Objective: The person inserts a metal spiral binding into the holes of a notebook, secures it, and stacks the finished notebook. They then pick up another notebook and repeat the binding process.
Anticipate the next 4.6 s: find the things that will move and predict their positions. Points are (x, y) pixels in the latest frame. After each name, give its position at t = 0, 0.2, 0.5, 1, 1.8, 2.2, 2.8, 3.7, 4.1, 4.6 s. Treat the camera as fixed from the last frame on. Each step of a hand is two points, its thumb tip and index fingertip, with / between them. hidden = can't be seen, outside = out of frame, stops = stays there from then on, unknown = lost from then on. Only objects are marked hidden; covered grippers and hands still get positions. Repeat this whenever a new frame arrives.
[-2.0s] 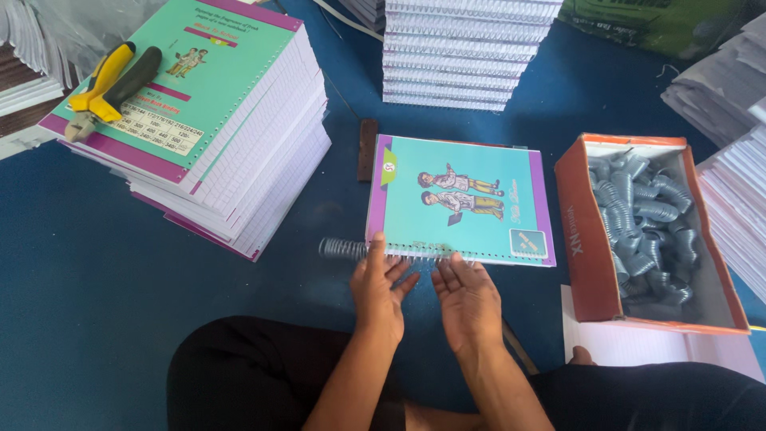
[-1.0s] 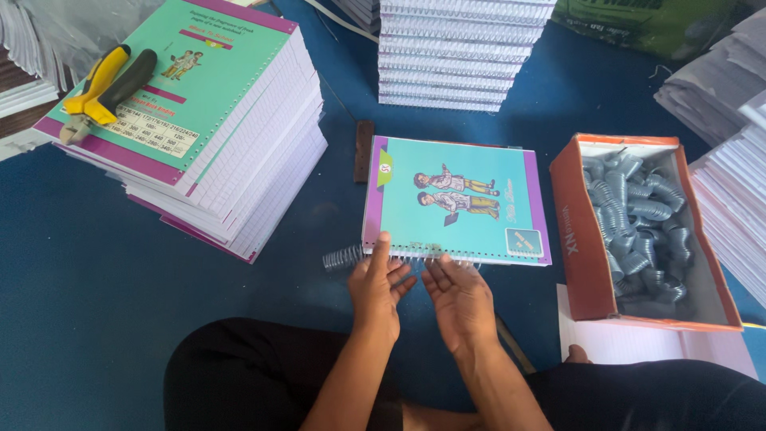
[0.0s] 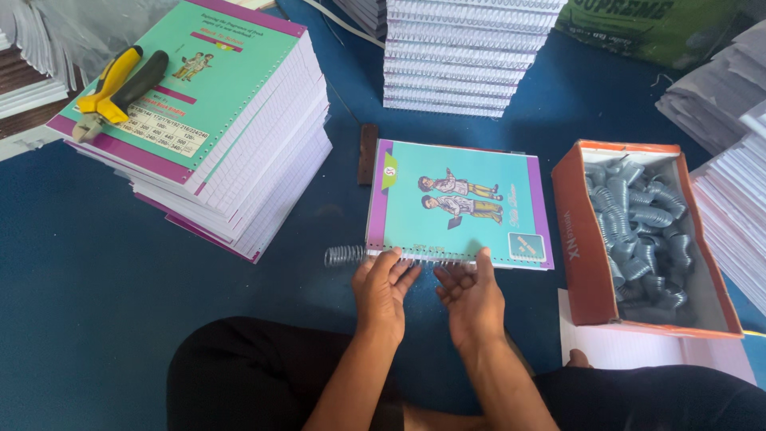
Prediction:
metal spiral binding coil: (400, 257) (398, 256) (399, 256) (399, 255) (409, 261) (413, 262) stops
right hand: (488, 252)/(453, 257) (482, 245)/(449, 260) (473, 255)/(465, 253) (455, 258)/(453, 250) (462, 251)/(448, 264) (474, 253)/(454, 266) (498, 251)/(459, 267) (466, 250)/(452, 262) stops

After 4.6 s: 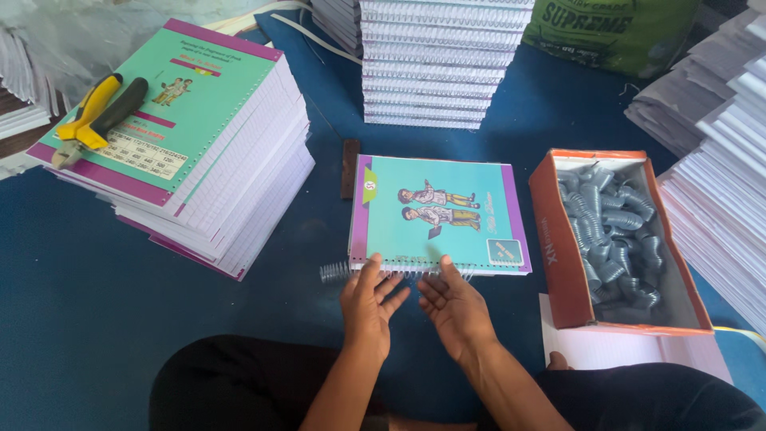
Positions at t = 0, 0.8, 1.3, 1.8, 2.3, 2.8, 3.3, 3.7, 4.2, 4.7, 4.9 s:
right hand: (447, 260)/(432, 267) (453, 264)/(444, 254) (446, 265)/(441, 258) (448, 266)/(443, 259) (456, 264)/(442, 259) (484, 261)/(456, 259) (456, 262)/(449, 257) (454, 264)/(445, 258) (461, 263)/(449, 262) (456, 266)/(451, 259) (453, 262)/(444, 263)

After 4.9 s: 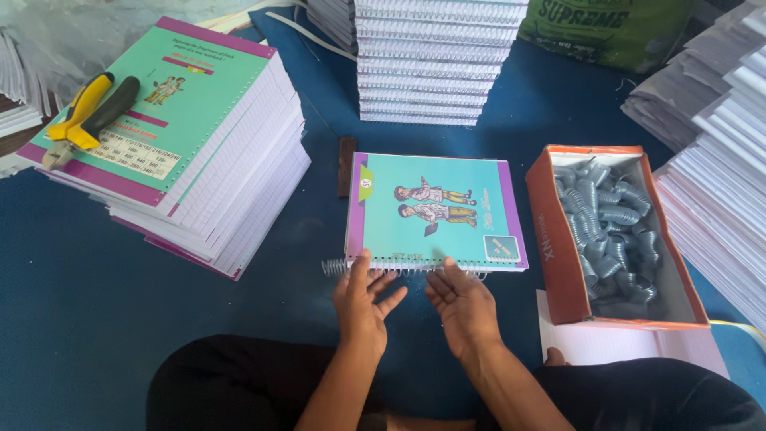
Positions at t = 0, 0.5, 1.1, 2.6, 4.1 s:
right hand: (450, 260)/(442, 261) (451, 261)/(441, 264) (487, 253)/(457, 268) (452, 258)/(446, 256) (488, 254)/(458, 260)

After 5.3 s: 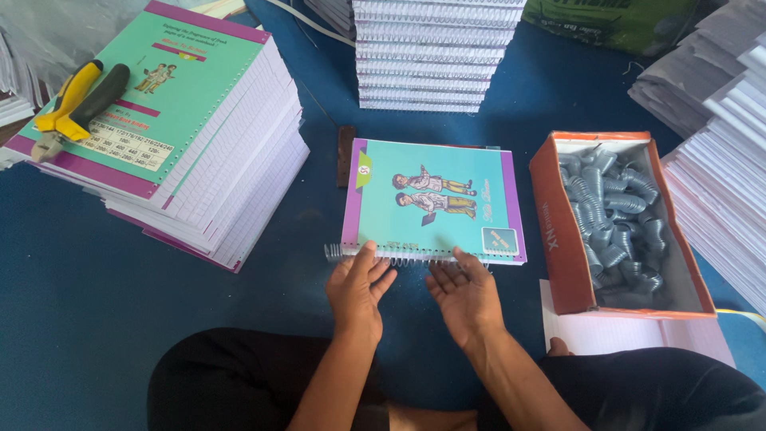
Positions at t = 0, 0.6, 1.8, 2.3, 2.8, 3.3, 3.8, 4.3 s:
left hand: (370, 244)/(373, 249) (377, 244)/(377, 258) (360, 246)/(364, 243) (356, 244)/(363, 246) (388, 252)/(388, 245) (354, 244)/(362, 241) (355, 244)/(360, 247) (364, 248)/(364, 243)
right hand: (460, 251)/(452, 251) (453, 251)/(450, 248) (496, 246)/(463, 260) (470, 244)/(456, 256) (465, 245)/(455, 258) (462, 246)/(453, 255) (472, 244)/(460, 257) (485, 245)/(466, 257)

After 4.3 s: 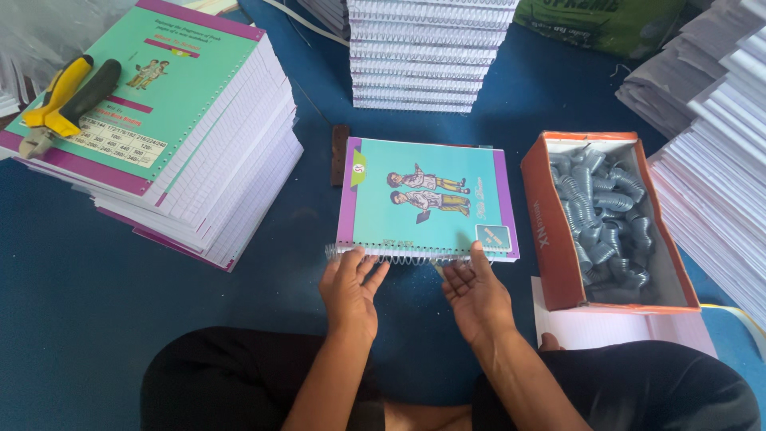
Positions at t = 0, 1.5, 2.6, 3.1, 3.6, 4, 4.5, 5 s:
left hand: (359, 245)/(359, 240) (371, 245)/(370, 243) (360, 240)/(361, 252) (344, 237)/(354, 248) (353, 236)/(357, 250) (342, 248)/(355, 241) (360, 241)/(365, 244) (370, 244)/(377, 244)
right hand: (479, 243)/(460, 255) (488, 248)/(468, 252) (463, 253)/(459, 250) (496, 252)/(475, 252) (504, 250)/(478, 246) (506, 246)/(480, 253) (482, 248)/(471, 251) (456, 247)/(454, 249)

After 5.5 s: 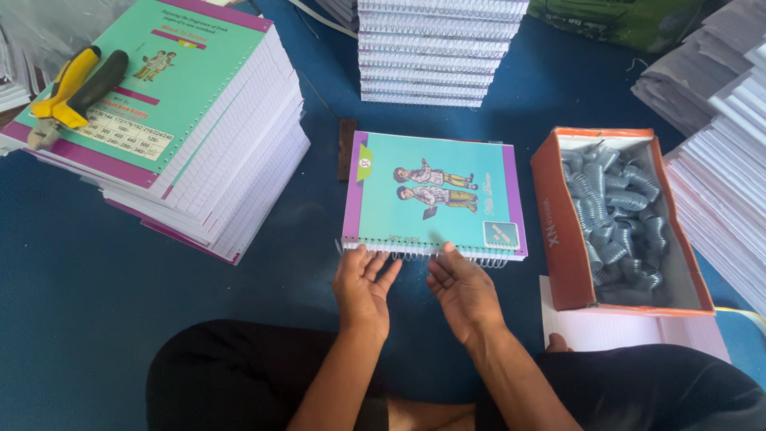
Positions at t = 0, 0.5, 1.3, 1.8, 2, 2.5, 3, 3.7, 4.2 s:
left hand: (358, 246)/(368, 239) (355, 241)/(364, 239) (414, 251)/(408, 248) (374, 244)/(376, 240) (375, 237)/(375, 245) (359, 233)/(362, 243) (363, 235)/(368, 247) (358, 235)/(365, 245) (392, 240)/(394, 253)
right hand: (450, 245)/(442, 250) (465, 241)/(456, 247) (477, 255)/(470, 246) (474, 244)/(463, 257) (475, 247)/(475, 240) (498, 252)/(482, 247) (522, 249)/(497, 246) (511, 243)/(489, 246) (454, 250)/(458, 245)

